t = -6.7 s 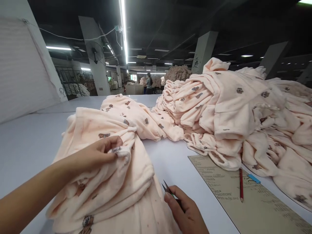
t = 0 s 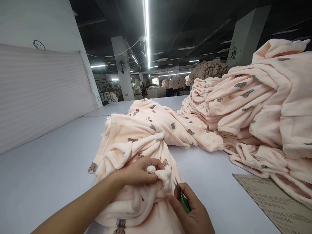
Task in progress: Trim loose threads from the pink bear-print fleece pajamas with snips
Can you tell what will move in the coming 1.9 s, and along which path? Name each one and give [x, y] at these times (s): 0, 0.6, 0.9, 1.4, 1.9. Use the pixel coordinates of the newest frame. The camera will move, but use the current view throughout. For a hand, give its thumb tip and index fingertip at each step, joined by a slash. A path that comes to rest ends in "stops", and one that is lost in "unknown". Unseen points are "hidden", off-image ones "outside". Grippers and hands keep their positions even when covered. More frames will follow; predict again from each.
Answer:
green-handled thread snips: [183, 198] [180, 179] [172, 187] [172, 189] [171, 187]
left hand: [157, 179]/[165, 176] [161, 165]/[152, 173] [159, 170]/[157, 173] stops
right hand: [167, 191]/[172, 199] [171, 177]/[172, 186] [165, 183]/[169, 198] stops

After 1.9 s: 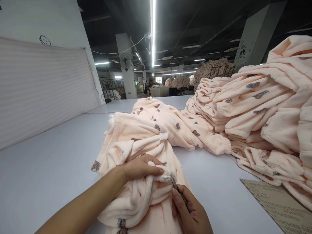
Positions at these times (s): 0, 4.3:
green-handled thread snips: [177, 191] [171, 200]
pink bear-print fleece pajamas: [141, 194] [134, 196]
right hand: [174, 188]/[173, 203] [161, 196]/[164, 188]

